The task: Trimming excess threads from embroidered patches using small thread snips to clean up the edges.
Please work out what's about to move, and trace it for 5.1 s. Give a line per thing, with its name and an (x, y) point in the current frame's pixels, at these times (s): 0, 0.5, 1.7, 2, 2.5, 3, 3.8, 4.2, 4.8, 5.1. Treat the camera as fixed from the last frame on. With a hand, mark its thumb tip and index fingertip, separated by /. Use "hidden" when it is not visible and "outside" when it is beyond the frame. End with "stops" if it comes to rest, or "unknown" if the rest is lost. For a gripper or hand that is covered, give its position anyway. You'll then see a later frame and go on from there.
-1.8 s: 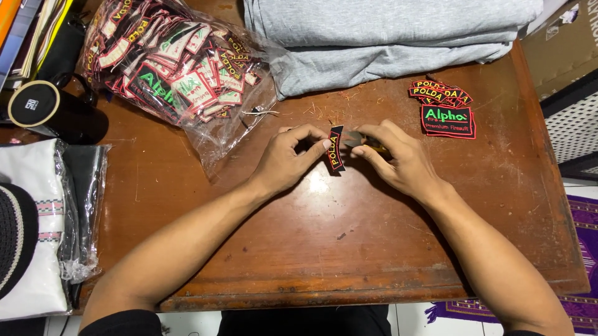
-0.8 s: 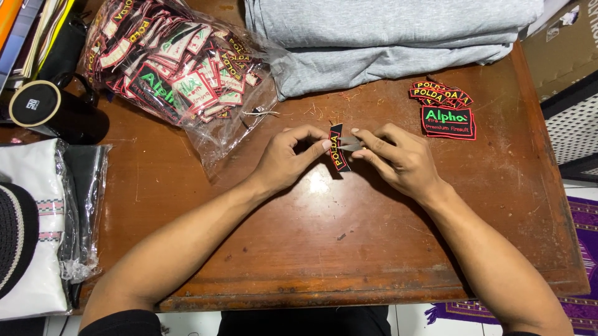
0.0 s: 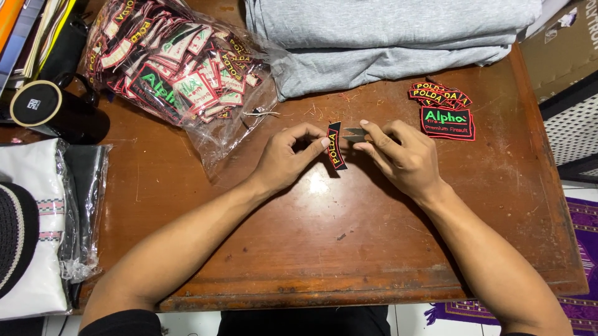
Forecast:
curved black POLDA patch: (335, 147) (335, 147) (336, 148) (337, 148) (337, 149) (337, 150) (337, 150) (339, 162) (336, 172) (337, 165)
yellow-handled thread snips: (367, 137) (364, 139) (361, 143) (362, 143) (362, 144) (362, 144) (374, 132) (373, 145) (373, 157) (378, 153)
left hand: (326, 139)/(330, 139) (328, 141)/(331, 140) (329, 142)/(332, 139) (329, 142)/(334, 139) (331, 144)/(336, 141) (330, 144)/(335, 142) (330, 144)/(333, 143) (333, 153)/(333, 154) (339, 161)/(339, 159) (333, 146)/(330, 153)
right hand: (363, 142)/(362, 125) (360, 145)/(359, 128) (359, 149)/(357, 135) (359, 148)/(356, 136) (359, 148)/(358, 137) (360, 148)/(358, 138) (368, 136)/(366, 124) (356, 148)/(356, 126) (348, 159)/(346, 153) (354, 154)/(352, 148)

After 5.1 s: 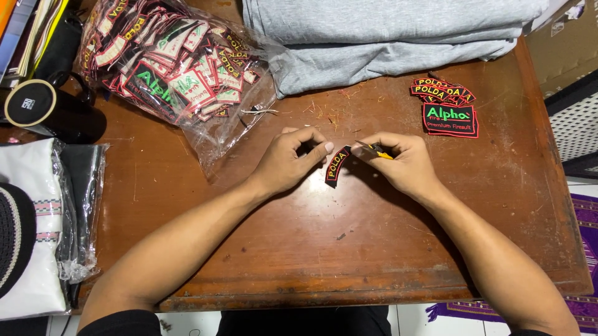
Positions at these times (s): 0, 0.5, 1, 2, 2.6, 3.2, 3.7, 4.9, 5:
curved black POLDA patch: (336, 164) (339, 160) (333, 159) (333, 146) (331, 146) (330, 148) (328, 151) stops
yellow-handled thread snips: (378, 152) (381, 148) (368, 147) (360, 144) (357, 144) (354, 145) (353, 150) (356, 146) (356, 146)
left hand: (331, 145)/(329, 151) (338, 160)/(341, 157) (333, 152)/(332, 154) (329, 144)/(332, 142) (326, 143)/(329, 141) (328, 142)/(329, 147) (321, 135)/(323, 153) (324, 136)/(328, 156) (325, 135)/(328, 155)
right hand: (353, 153)/(351, 146) (361, 149)/(358, 141) (351, 154)/(350, 135) (354, 151)/(346, 133) (357, 150)/(348, 134) (353, 149)/(345, 132) stops

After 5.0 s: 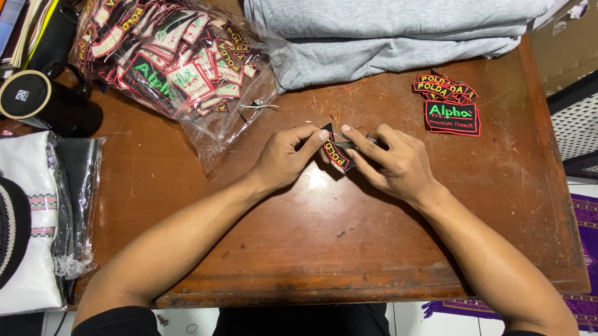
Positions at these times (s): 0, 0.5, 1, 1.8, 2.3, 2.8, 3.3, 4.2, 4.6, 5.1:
left hand: (327, 131)/(330, 152) (326, 133)/(330, 153) (325, 132)/(331, 155) (323, 135)/(322, 158) (328, 141)/(319, 161) (326, 140)/(319, 159) (326, 140)/(319, 162) (329, 134)/(332, 150) stops

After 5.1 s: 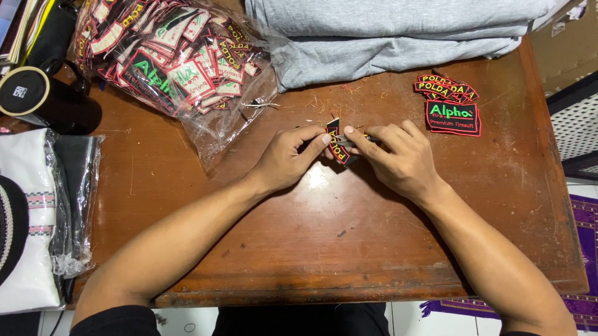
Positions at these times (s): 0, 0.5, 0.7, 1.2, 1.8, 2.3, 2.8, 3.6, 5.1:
yellow-handled thread snips: (362, 140) (360, 146) (353, 160) (365, 139) stops
right hand: (355, 146)/(345, 131) (352, 154)/(342, 140) (343, 169)/(334, 157) (357, 142)/(349, 126) (355, 146)/(344, 130) (354, 145)/(347, 128) (353, 147)/(344, 131) (355, 148)/(348, 130) (357, 145)/(348, 135)

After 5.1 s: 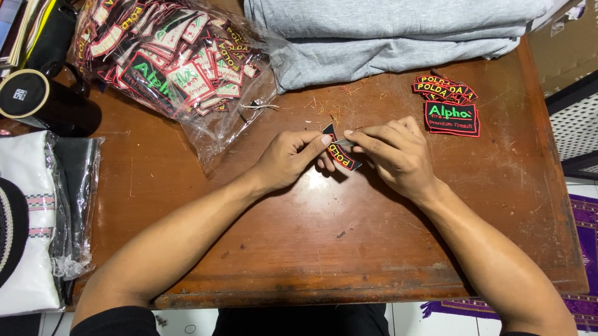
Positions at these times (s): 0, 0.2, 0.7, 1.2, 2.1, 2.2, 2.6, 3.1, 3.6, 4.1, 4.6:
curved black POLDA patch: (336, 151) (334, 150) (339, 181) (343, 145) (328, 139) stops
yellow-handled thread snips: (361, 144) (364, 144) (376, 160) (384, 152) (364, 145) (364, 145) (360, 140) stops
left hand: (330, 138)/(336, 160) (330, 137)/(334, 158) (340, 167)/(337, 186) (344, 153)/(346, 152) (332, 139)/(343, 140) (330, 138)/(341, 138) stops
right hand: (355, 147)/(347, 136) (359, 144)/(352, 132) (350, 159)/(349, 157) (359, 145)/(359, 139) (357, 148)/(348, 128) (357, 149)/(347, 128) (356, 148)/(346, 128) (353, 150)/(349, 121) (353, 143)/(344, 123) (354, 146)/(346, 124) (359, 147)/(347, 130)

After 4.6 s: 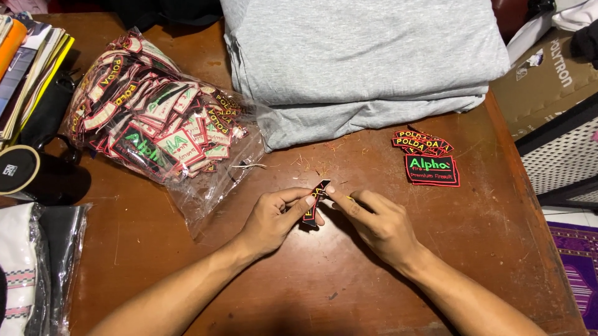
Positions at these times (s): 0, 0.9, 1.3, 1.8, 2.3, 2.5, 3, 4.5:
left hand: (315, 200)/(327, 197) (315, 201)/(327, 198) (314, 202)/(327, 199) (312, 201)/(326, 198) (311, 200)/(326, 198) (312, 201)/(328, 200) (312, 203)/(329, 199) (317, 206)/(325, 212)
right hand: (344, 209)/(332, 195) (345, 214)/(326, 195) (345, 212)/(328, 195) (347, 209)/(331, 191) (346, 208)/(329, 194) (347, 210)/(329, 193) (344, 211)/(327, 194) (339, 205)/(348, 168)

